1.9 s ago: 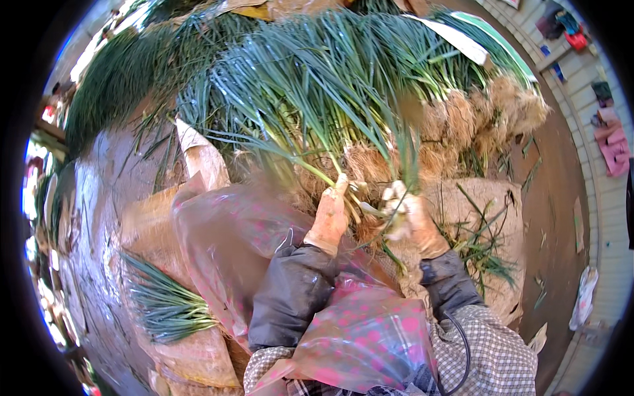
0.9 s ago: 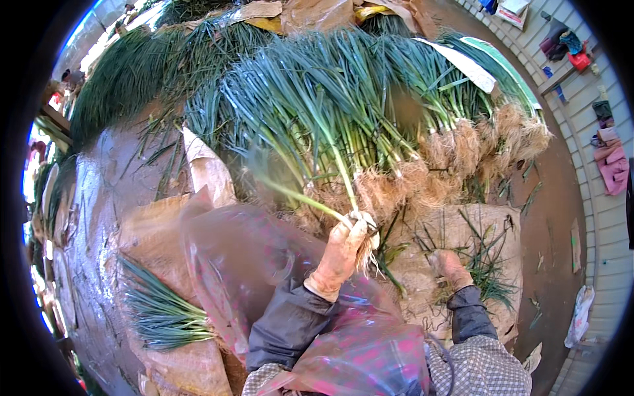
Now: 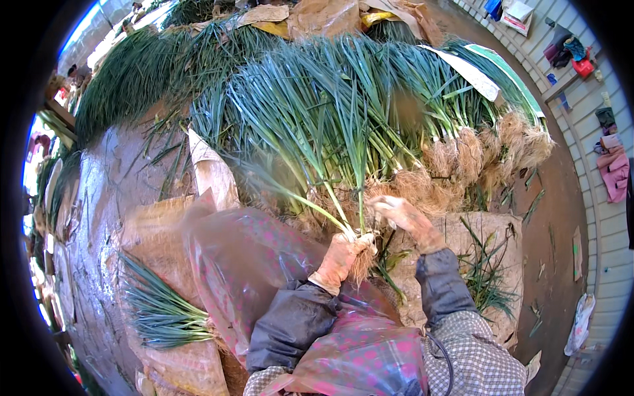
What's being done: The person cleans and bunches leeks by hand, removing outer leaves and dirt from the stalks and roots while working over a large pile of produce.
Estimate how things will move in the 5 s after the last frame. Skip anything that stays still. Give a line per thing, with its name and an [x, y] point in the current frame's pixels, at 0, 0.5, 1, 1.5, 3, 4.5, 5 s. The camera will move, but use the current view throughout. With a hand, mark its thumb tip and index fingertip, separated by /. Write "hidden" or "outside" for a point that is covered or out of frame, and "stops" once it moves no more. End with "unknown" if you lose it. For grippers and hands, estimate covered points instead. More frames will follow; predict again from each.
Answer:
bunch of leeks: [319, 183] [314, 181] [304, 178] [319, 181] [306, 181] [308, 176] [294, 159]
left hand: [371, 238]/[376, 239] [356, 225]/[363, 220] [354, 224]/[360, 217] [365, 236]/[366, 236] [344, 225]/[354, 226] [358, 234]/[366, 231] [371, 241]/[371, 235]
right hand: [372, 209]/[370, 212] [435, 255]/[438, 254] [406, 190]/[413, 192] [357, 177]/[354, 180] [460, 221]/[453, 224] [357, 224]/[365, 226] [303, 198]/[301, 177]

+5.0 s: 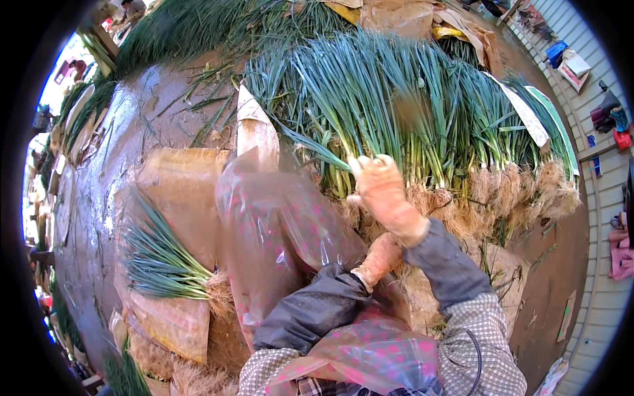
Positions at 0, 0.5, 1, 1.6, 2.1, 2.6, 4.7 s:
bunch of leeks: [352, 144] [366, 165] [384, 169] [365, 167] [359, 167] [373, 174] [363, 170]
left hand: [403, 243]/[405, 238] [388, 230]/[395, 231] [413, 239]/[421, 229] [397, 231]/[398, 229] [393, 229]/[390, 230] [406, 244]/[403, 241] [393, 235]/[390, 234]
right hand: [356, 184]/[361, 162] [374, 246]/[371, 241] [505, 286]/[499, 280] [410, 231]/[408, 230] [419, 211]/[416, 215] [417, 182]/[414, 187] [400, 205]/[407, 210]

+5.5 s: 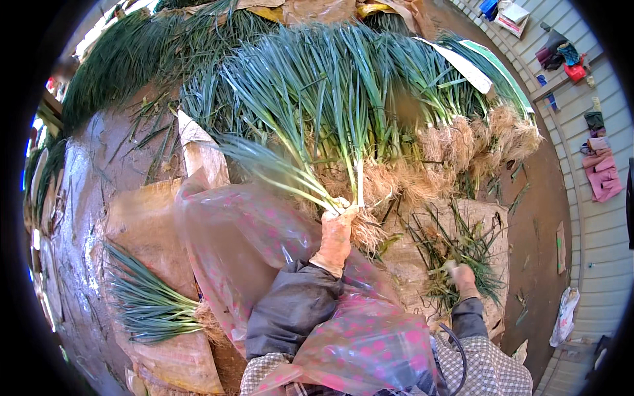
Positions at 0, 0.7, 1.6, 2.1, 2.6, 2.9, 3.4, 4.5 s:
left hand: [352, 208]/[350, 209] [345, 207]/[343, 208] [352, 215]/[357, 213] [352, 214]/[352, 216] [344, 206]/[350, 200] [362, 214]/[368, 212] [362, 214]/[364, 209] [359, 205]/[367, 197]
right hand: [450, 262]/[454, 255] [373, 236]/[375, 230] [373, 188]/[365, 187] [351, 168]/[343, 177] [417, 229]/[416, 234] [368, 250]/[370, 253] [396, 233]/[389, 222] [392, 214]/[377, 214]

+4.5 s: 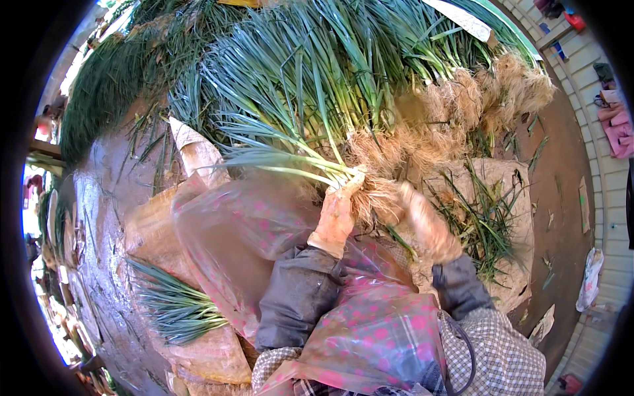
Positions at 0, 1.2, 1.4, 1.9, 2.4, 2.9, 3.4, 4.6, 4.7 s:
bunch of leeks: [295, 147] [281, 136] [290, 122] [296, 132] [284, 142] [276, 143] [270, 145] [291, 139] [292, 137]
single leek with roots: [384, 89] [373, 57] [401, 53] [335, 100] [315, 129] [306, 131] [295, 129] [317, 132] [315, 131]
left hand: [356, 183]/[365, 173] [343, 185]/[346, 178] [354, 166]/[359, 151] [365, 184]/[369, 177] [337, 197]/[344, 199] [324, 199]/[332, 200] [323, 198]/[330, 201] [345, 203]/[346, 184] [342, 207]/[345, 183]
right hand: [393, 190]/[379, 190] [382, 89]/[394, 100] [418, 53]/[421, 67] [347, 151]/[345, 146] [443, 202]/[453, 175] [372, 127]/[370, 130] [326, 136]/[326, 132] [430, 202]/[434, 192] [421, 188]/[427, 178]

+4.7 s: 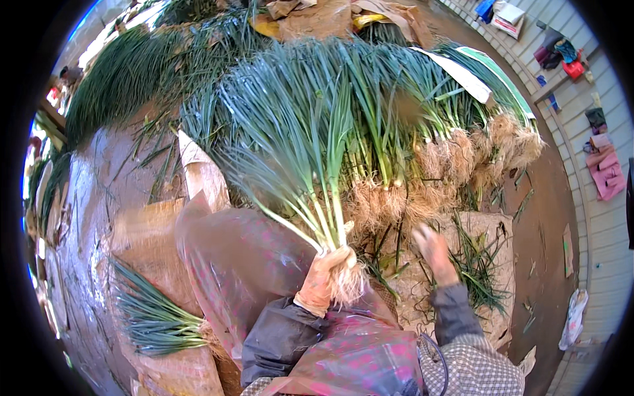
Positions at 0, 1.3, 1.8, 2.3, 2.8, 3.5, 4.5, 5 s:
bunch of leeks: [307, 178] [317, 181] [312, 185] [310, 182] [313, 182] [325, 183] [320, 179] [328, 183]
thick leek with roots: hidden [422, 153] [412, 155] [412, 155] [412, 155] [412, 155] [403, 146] [368, 180]
left hand: [346, 249]/[348, 228] [348, 245]/[355, 232] [348, 240]/[349, 228] [353, 240]/[352, 226] [342, 238]/[343, 229] [362, 256]/[369, 239] [362, 249]/[365, 235] [361, 254]/[364, 240]
right hand: [413, 238]/[419, 229] [410, 175]/[414, 170] [362, 232]/[362, 230] [363, 168]/[346, 169] [360, 248]/[359, 241] [444, 307]/[448, 296] [405, 181]/[416, 189] [382, 216]/[371, 230]

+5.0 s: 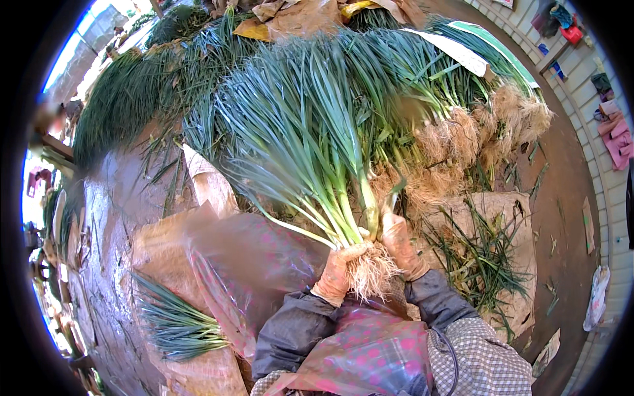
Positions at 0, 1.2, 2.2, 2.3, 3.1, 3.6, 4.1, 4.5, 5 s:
bunch of leeks: [322, 180] [317, 184] [299, 182] [304, 184] [303, 185] [313, 187] [318, 187] [306, 185] [298, 187]
thick leek with roots: [359, 173] [361, 178] [322, 167] [331, 167] [335, 171] [354, 170] [358, 174] [330, 181] hidden
left hand: [361, 248]/[365, 234] [359, 248]/[362, 235] [335, 251]/[343, 235] [331, 248]/[344, 233] [330, 243]/[340, 232] [352, 246]/[357, 236] [355, 250]/[361, 222] [365, 261]/[366, 240] [337, 256]/[345, 236]
right hand: [384, 208]/[374, 222] [375, 239]/[383, 240] [348, 238]/[342, 218] [359, 250]/[355, 239] [351, 236]/[345, 240] [373, 242]/[358, 217] [448, 277]/[463, 258] [345, 219]/[347, 198] [359, 195]/[372, 193]

